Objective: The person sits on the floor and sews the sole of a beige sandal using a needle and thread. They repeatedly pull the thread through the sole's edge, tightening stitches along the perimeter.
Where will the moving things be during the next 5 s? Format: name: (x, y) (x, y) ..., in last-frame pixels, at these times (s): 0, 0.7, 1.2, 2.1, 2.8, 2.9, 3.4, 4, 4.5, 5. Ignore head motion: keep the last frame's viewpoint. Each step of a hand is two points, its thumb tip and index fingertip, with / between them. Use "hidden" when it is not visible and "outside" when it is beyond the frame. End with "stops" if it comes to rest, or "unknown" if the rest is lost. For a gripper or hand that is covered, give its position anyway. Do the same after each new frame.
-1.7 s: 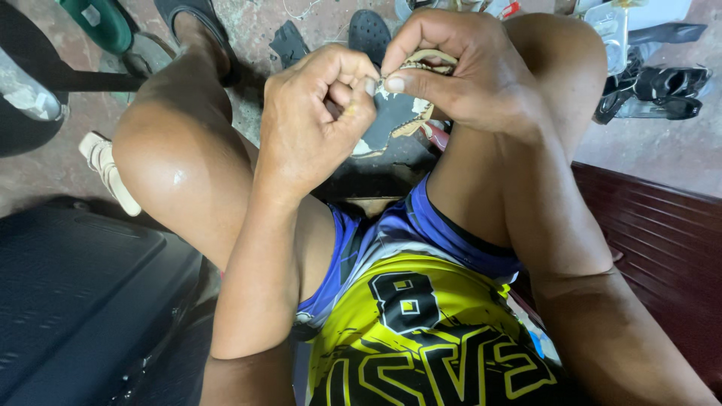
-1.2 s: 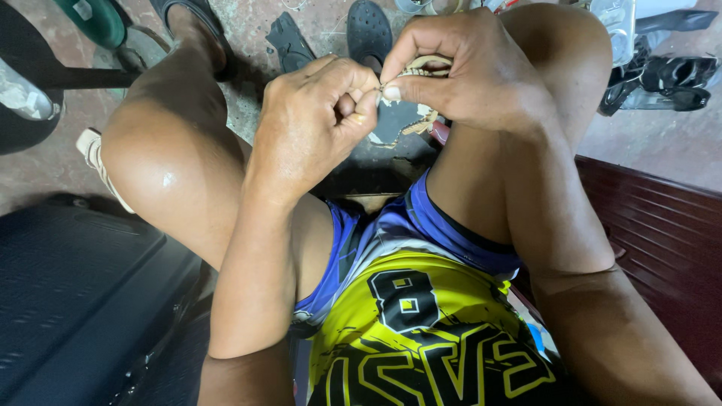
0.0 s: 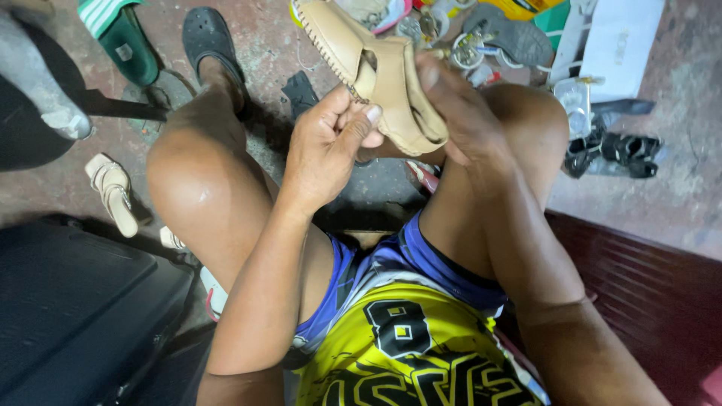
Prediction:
beige sandal with worn gray sole: (372, 77) (387, 107) (403, 102) (381, 86) (395, 66) (392, 74) (407, 87) (394, 101) (385, 97) (389, 90)
left hand: (372, 113)/(377, 107) (370, 113)/(369, 113) (378, 127)/(376, 101) (340, 99)/(351, 81) (384, 126)/(373, 109) (386, 119)/(376, 116) (397, 126)/(390, 125) (384, 128)/(371, 142) (376, 123)/(364, 135) (372, 109)/(370, 116)
right hand: (420, 80)/(395, 57) (452, 64)/(415, 24) (421, 83)/(422, 53) (429, 133)/(405, 135) (413, 98)/(411, 58) (408, 102)/(405, 63) (417, 123)/(419, 58) (400, 139)/(406, 78) (387, 134)/(393, 79) (392, 122)/(398, 74)

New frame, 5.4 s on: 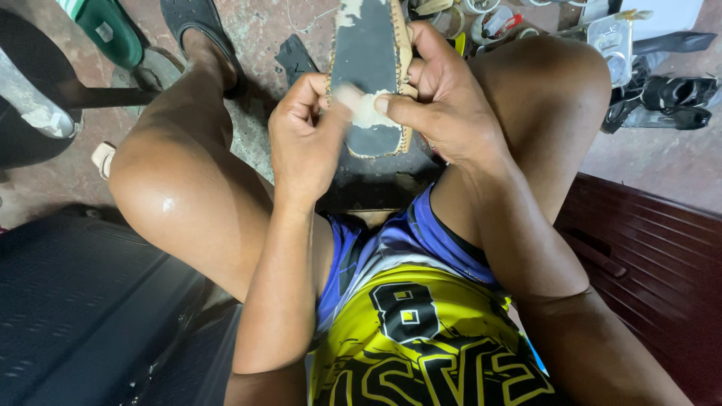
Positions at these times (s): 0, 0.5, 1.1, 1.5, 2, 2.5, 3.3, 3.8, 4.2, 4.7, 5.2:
beige sandal with worn gray sole: (369, 65) (369, 68) (375, 68) (377, 73) (385, 70) (380, 69) (369, 80) (362, 84) (368, 81) stops
left hand: (350, 95)/(348, 99) (329, 80)/(352, 94) (332, 76)/(347, 97) (332, 87)/(348, 110) (332, 91)/(353, 103) (310, 89)/(326, 95) (365, 100)/(352, 112) (358, 103)/(348, 119) (349, 88)/(358, 105) (341, 73)/(351, 110) (347, 81)/(359, 109)
right hand: (379, 104)/(379, 39) (378, 100)/(381, 40) (371, 115)/(383, 30) (376, 117)/(385, 37) (382, 116)/(396, 29) (378, 113)/(388, 29) (370, 127)/(375, 54) (361, 131)/(363, 58) (366, 130)/(367, 58) (361, 134)/(360, 64) (365, 134)/(365, 61)

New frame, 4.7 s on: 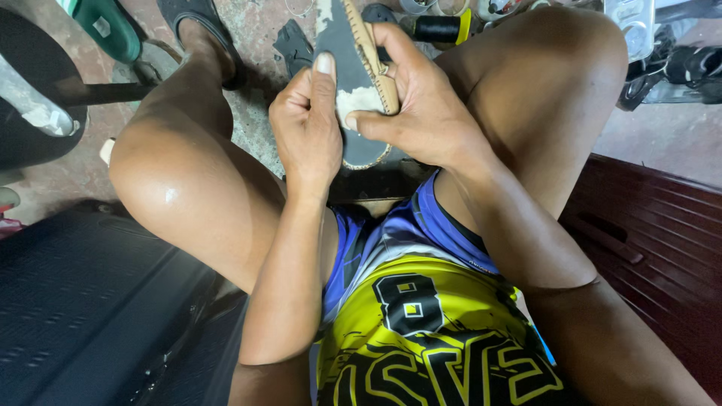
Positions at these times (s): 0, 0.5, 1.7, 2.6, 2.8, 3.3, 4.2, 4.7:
beige sandal with worn gray sole: (354, 70) (357, 67) (336, 49) (340, 65) (345, 66) (347, 80) (359, 66) (360, 69)
left hand: (328, 57)/(341, 96) (335, 66)/(349, 95) (360, 79)/(358, 74) (326, 68)/(345, 81) (338, 91)/(342, 102) (331, 87)/(331, 114) (356, 89)/(355, 91) (344, 73)/(337, 106)
right hand: (351, 121)/(346, 47) (355, 122)/(352, 43) (365, 103)/(366, 64) (360, 113)/(356, 86) (366, 92)/(371, 81) (368, 84)/(382, 95) (387, 95)/(386, 82) (379, 100)/(380, 91)

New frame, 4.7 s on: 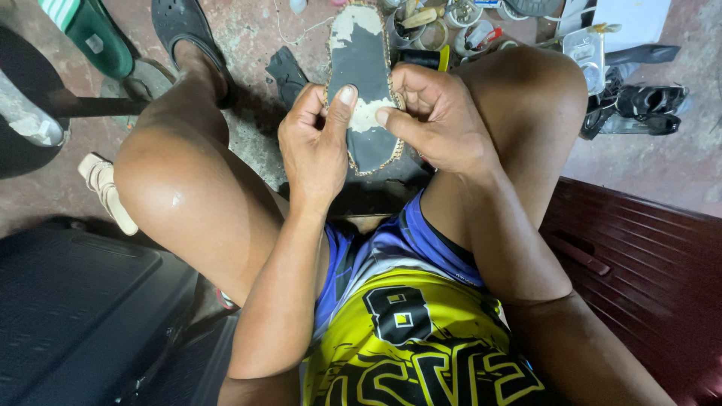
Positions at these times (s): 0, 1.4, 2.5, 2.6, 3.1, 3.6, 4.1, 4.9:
beige sandal with worn gray sole: (362, 88) (369, 113) (372, 126) (371, 128) (373, 127) (369, 133) (372, 136) (372, 139)
left hand: (348, 91)/(339, 121) (382, 118)/(368, 97) (354, 118)/(348, 111) (354, 117)/(347, 111) (360, 125)/(352, 117) (376, 134)/(360, 117) (368, 134)/(360, 120) (367, 126)/(355, 120)
right hand: (379, 116)/(381, 107) (381, 136)/(357, 118) (379, 140)/(365, 136) (378, 139)/(366, 138) (377, 138)/(362, 134) (377, 154)/(365, 149) (382, 153)/(364, 147) (379, 148)/(357, 141)

